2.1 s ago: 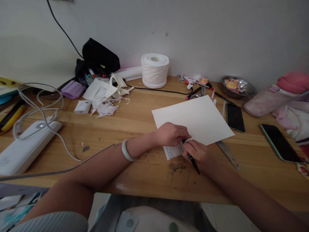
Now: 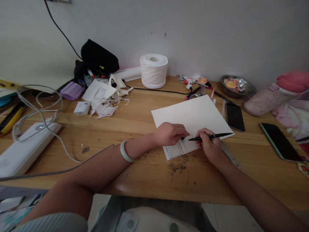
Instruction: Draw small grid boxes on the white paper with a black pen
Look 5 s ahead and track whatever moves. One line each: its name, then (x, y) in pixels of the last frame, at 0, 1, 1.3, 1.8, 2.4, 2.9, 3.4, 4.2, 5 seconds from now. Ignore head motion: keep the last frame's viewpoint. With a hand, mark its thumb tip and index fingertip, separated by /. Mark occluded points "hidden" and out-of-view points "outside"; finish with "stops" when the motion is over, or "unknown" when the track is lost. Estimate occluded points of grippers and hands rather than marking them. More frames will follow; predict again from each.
black dual-tip pen: (211, 137) (207, 140) (204, 149) (192, 158) (193, 157) (197, 154) (212, 146) (218, 138) (218, 140)
right hand: (200, 133)/(198, 138) (196, 137)/(195, 142) (193, 143)/(189, 145) (187, 148)/(182, 149) (186, 147)/(182, 148) (191, 146)/(187, 148) (199, 139)/(196, 144) (206, 132)/(203, 138) (205, 133)/(202, 139)

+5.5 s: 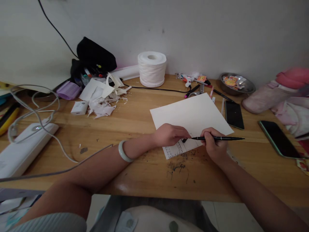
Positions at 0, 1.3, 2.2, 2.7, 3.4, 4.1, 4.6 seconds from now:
black dual-tip pen: (217, 139) (207, 148) (204, 150) (200, 155) (204, 146) stops
left hand: (180, 136)/(190, 140) (187, 137)/(191, 138) (185, 138)/(191, 140) stops
right hand: (204, 132)/(201, 138) (195, 141)/(193, 147) (194, 144)/(191, 147) (192, 146)/(187, 149) (194, 141)/(193, 147) (195, 141)/(193, 145) (194, 142)/(194, 148)

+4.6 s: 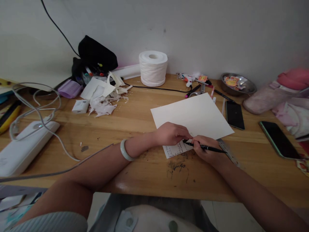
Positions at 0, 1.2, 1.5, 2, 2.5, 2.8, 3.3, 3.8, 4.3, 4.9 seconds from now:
black dual-tip pen: (206, 148) (207, 143) (206, 142) (207, 138) (206, 134) (207, 125) (184, 118) (182, 119) (184, 119) (190, 115)
right hand: (194, 142)/(194, 147) (196, 140)/(198, 141) (195, 139)/(197, 140) (195, 136)/(198, 137) (195, 133)/(196, 134) (196, 123)/(199, 127) (177, 123)/(183, 126) (177, 125)/(182, 128) (178, 124)/(184, 127) (183, 115)/(188, 121)

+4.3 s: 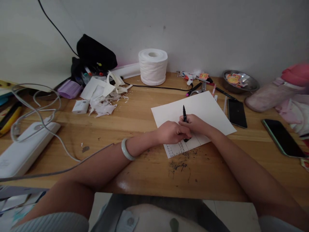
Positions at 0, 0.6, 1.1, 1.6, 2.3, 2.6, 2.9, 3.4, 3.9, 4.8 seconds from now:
black dual-tip pen: (185, 118) (192, 114) (192, 114) (192, 113) (192, 114) (233, 104) (224, 125) (210, 155) (209, 153) (210, 143)
right hand: (179, 123)/(185, 126) (184, 114)/(189, 120) (185, 112)/(188, 119) (185, 112)/(188, 119) (184, 113)/(187, 120) (221, 100)/(222, 110) unknown

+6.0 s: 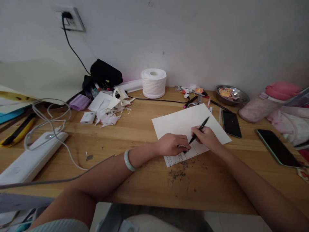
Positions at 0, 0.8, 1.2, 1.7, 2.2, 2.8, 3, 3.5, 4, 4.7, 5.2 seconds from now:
black dual-tip pen: (199, 131) (188, 129) (188, 129) (187, 130) (189, 130) (188, 128) (187, 129) (179, 130) (198, 121) (201, 170) (197, 170)
right hand: (191, 129)/(192, 137) (180, 133)/(184, 140) (180, 133)/(184, 140) (180, 134)/(184, 140) (181, 133)/(186, 139) (181, 133)/(185, 140) (179, 133)/(185, 139) (176, 139)/(180, 143) (190, 121)/(192, 130) (189, 162)/(190, 165) (188, 163)/(188, 166)

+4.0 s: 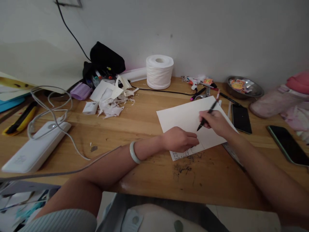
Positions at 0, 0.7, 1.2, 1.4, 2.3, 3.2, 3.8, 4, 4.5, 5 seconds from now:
black dual-tip pen: (208, 115) (208, 166) (203, 166) (204, 166) (228, 160) (225, 162) (223, 162) (223, 162) (222, 162) (221, 160)
small black pen cap: hidden hidden hidden hidden (191, 138) (195, 142) (194, 147) stops
left hand: (191, 145)/(194, 145) (194, 145)/(196, 145) (194, 144)/(196, 145) (194, 144)/(196, 145) (192, 136)/(194, 135) (194, 141)/(197, 139) (195, 146)/(198, 147) stops
right hand: (199, 115)/(200, 124) (195, 157)/(196, 160) (195, 158)/(194, 161) (195, 158)/(194, 161) (207, 152)/(212, 154) (203, 156)/(208, 158) stops

